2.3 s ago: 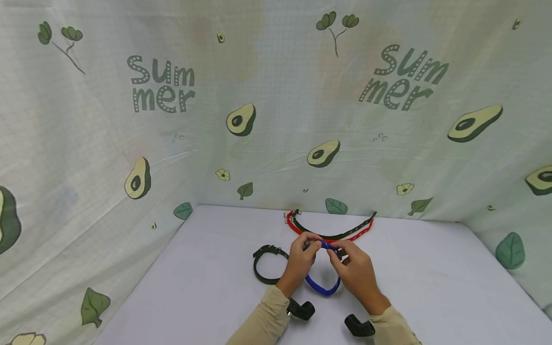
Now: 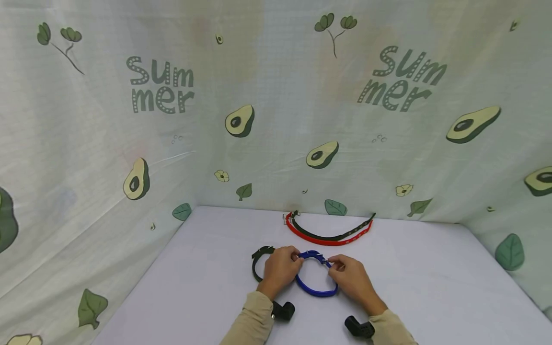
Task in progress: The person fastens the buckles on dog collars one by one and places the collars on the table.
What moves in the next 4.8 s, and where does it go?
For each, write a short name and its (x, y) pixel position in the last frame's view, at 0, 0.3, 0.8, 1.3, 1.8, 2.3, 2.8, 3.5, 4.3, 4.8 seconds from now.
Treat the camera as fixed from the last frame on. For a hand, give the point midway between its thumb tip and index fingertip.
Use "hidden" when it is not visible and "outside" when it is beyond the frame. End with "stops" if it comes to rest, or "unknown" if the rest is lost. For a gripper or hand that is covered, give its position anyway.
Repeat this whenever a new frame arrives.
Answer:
left hand: (304, 261) (304, 263) (304, 261) (298, 254) (297, 251) (300, 254) (298, 249) (299, 240) stops
right hand: (334, 270) (334, 270) (335, 266) (349, 261) (360, 259) (358, 255) (362, 250) (357, 236) (355, 242) (354, 242)

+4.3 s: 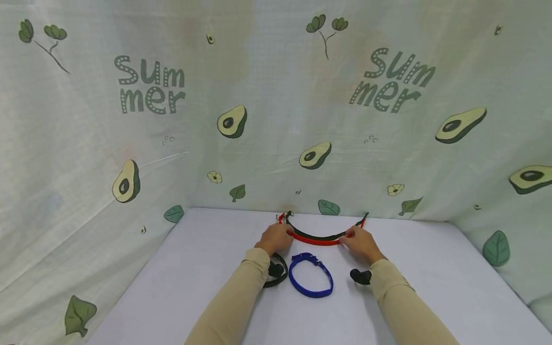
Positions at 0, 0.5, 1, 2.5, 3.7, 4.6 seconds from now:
red dog collar: (322, 242) (322, 242) (321, 242) (325, 246) (328, 254) (326, 272)
left hand: (294, 239) (291, 237) (291, 238) (291, 233) (285, 220) (288, 227)
right hand: (348, 242) (347, 242) (348, 242) (358, 240) (363, 237) (359, 238)

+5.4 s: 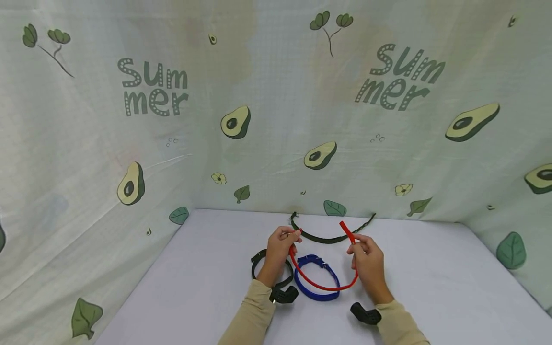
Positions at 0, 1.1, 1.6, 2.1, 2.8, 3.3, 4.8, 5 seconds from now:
left hand: (300, 234) (305, 231) (308, 231) (311, 232) (313, 231) (320, 236) (319, 229) (326, 232)
right hand: (357, 243) (342, 244) (331, 247) (328, 248) (327, 247) (326, 244) (331, 246) (337, 244)

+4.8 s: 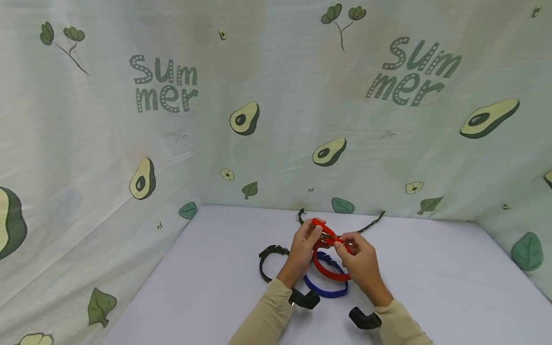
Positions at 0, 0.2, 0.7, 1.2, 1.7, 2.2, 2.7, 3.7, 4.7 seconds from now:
red dog collar: (335, 276) (335, 277) (334, 278) (335, 277) (335, 276) (335, 282) (334, 286) (343, 291) (343, 272)
left hand: (327, 227) (334, 230) (339, 234) (342, 237) (343, 237) (342, 239) (340, 238) (341, 238) (336, 227)
right hand: (340, 244) (346, 242) (349, 233) (355, 227) (353, 230) (349, 233) (346, 239) (339, 236) (347, 237)

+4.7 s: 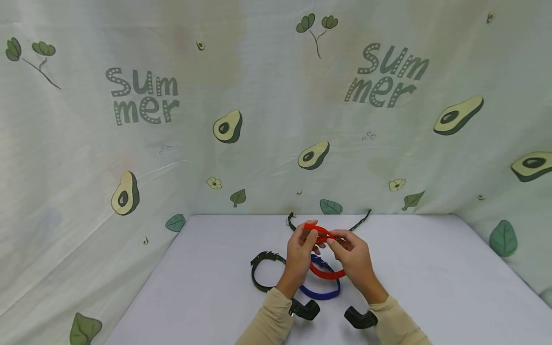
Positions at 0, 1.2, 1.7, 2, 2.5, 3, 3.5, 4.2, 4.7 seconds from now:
red dog collar: (329, 275) (326, 283) stops
left hand: (320, 230) (331, 241) (333, 239) (334, 241) (332, 240) (331, 240) (328, 240) stops

